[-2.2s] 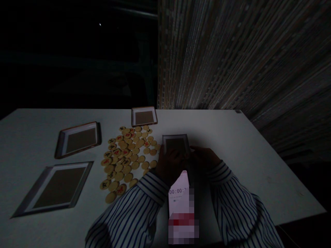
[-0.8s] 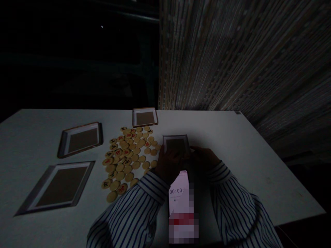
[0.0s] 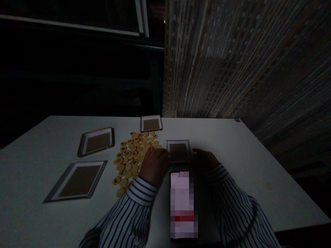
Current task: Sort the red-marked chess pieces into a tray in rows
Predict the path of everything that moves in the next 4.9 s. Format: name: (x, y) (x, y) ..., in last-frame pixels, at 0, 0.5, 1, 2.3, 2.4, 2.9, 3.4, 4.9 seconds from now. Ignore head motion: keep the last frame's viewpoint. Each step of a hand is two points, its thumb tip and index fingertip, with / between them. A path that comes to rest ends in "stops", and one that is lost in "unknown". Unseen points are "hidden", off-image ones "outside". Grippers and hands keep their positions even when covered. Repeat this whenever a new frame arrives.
round wooden chess piece with red character: hidden hidden hidden (146, 179) (146, 179) (146, 178) (146, 177) (166, 163)
left hand: (168, 159)/(170, 154) (141, 161)/(143, 153) (120, 176)/(124, 167) (129, 192)/(131, 182) (129, 191)/(131, 181) (131, 191)/(132, 181) (131, 189)/(132, 181) (146, 176)/(147, 169)
right hand: (194, 155)/(191, 150) (195, 152)/(191, 148) (182, 156)/(179, 151) (148, 183)/(146, 179) (147, 183)/(146, 179) (146, 183)/(144, 177) (148, 182)/(145, 176) (169, 167)/(166, 162)

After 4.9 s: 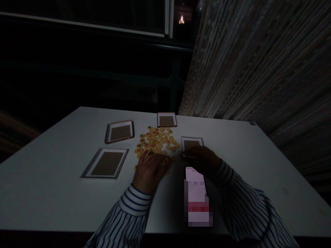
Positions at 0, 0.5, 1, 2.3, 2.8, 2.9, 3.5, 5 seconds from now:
round wooden chess piece with red character: (183, 156) (189, 154) (196, 152) (201, 149) (201, 149) (200, 149) (197, 150) (197, 154)
left hand: (166, 164)/(166, 159) (175, 160)/(176, 157) (185, 158)/(186, 155) (198, 156)/(199, 150) (199, 149)/(203, 149) (199, 148)/(202, 148) (198, 148)/(198, 149) (197, 152)/(195, 157)
right hand: (187, 159)/(183, 155) (191, 156)/(188, 154) (197, 154)/(193, 154) (202, 150)/(201, 151) (203, 150)/(201, 150) (203, 150)/(201, 149) (206, 148)/(204, 149) (206, 151)/(203, 150)

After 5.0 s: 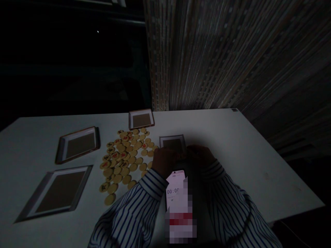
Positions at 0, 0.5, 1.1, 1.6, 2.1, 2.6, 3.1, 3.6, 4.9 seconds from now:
left hand: (177, 154)/(176, 159) (178, 155)/(176, 159) (177, 156)/(176, 159) (178, 154)/(176, 159) (177, 155)/(177, 158) (175, 154)/(175, 155) (161, 160)/(164, 153) stops

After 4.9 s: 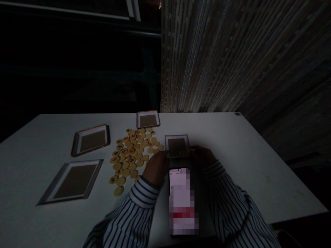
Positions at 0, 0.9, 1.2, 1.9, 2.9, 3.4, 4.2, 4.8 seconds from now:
left hand: (166, 159)/(169, 152) (163, 161)/(165, 154) (167, 170)/(169, 164) (126, 179)/(130, 173) (103, 178)/(108, 170) (109, 180)/(113, 171) (110, 180)/(114, 170) (110, 183)/(113, 173)
right hand: (191, 151)/(189, 148) (192, 150)/(190, 147) (193, 148)/(191, 147) (193, 148)/(192, 147) (170, 152)/(168, 151) (155, 158)/(154, 157) (147, 164)/(146, 160) (154, 173)/(153, 171)

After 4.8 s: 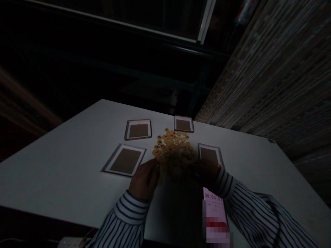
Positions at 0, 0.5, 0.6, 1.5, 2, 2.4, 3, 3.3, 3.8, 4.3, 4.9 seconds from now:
left hand: (157, 170)/(158, 162) (166, 178)/(169, 169) (167, 178)/(171, 170) (171, 182)/(174, 173) (182, 183)/(182, 176) (177, 184)/(178, 177) (169, 184)/(168, 177) (168, 183)/(167, 178) (160, 171)/(158, 163) (162, 162)/(161, 159) (161, 159)/(161, 156)

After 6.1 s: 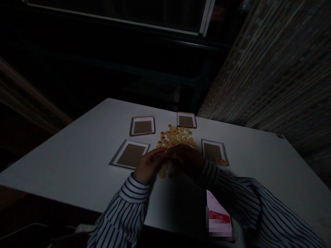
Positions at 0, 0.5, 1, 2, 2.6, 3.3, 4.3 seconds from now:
left hand: (168, 154)/(167, 150) (165, 154)/(164, 151) (161, 162)/(162, 156) (163, 167)/(165, 158) (161, 170)/(165, 160) (148, 173)/(151, 160) (135, 167)/(139, 157)
right hand: (171, 159)/(168, 154) (172, 156)/(171, 155) (186, 148)/(186, 146) (184, 152)/(185, 151) (169, 151)/(172, 151) unknown

